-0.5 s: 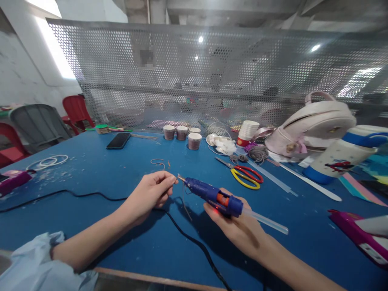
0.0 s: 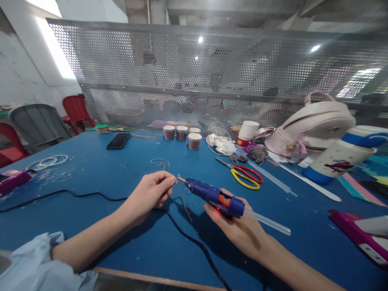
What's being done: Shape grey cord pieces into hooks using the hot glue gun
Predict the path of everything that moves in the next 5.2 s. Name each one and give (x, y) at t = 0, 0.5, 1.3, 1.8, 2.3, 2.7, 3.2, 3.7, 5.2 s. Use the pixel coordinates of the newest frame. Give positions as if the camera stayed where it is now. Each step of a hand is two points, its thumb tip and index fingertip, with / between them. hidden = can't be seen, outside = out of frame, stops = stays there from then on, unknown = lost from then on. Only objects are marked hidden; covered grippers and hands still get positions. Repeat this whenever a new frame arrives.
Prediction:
blue hot glue gun: (216, 198) (217, 196) (210, 179) stops
grey cord piece: (182, 194) (182, 194) (180, 196) (183, 198) (188, 185) (187, 184) (186, 186) (186, 188) (187, 190)
left hand: (179, 175)/(175, 186) (179, 176)/(175, 185) (177, 176)/(177, 184) (181, 183)/(176, 195) (184, 188)/(176, 188) (180, 185)/(181, 191) (179, 187)/(175, 193) (176, 190)/(173, 193) (176, 192)/(177, 198)
right hand: (207, 205)/(210, 208) (207, 204)/(210, 208) (210, 185)/(212, 189) (184, 195)/(178, 181) (187, 184)/(189, 189) (189, 184)/(191, 189) (187, 188)/(187, 191) stops

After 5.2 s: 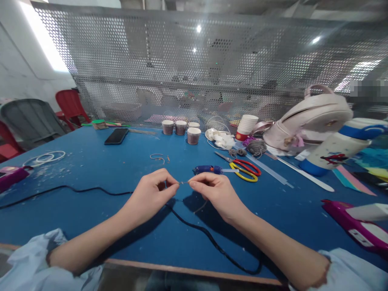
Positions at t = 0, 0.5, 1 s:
grey cord piece: (187, 183) (186, 184) (176, 186)
left hand: (176, 185)/(178, 191) (175, 185)/(177, 192) (165, 175)/(167, 179)
right hand: (189, 182)/(188, 185) (189, 183)/(188, 186) (199, 187)/(190, 181)

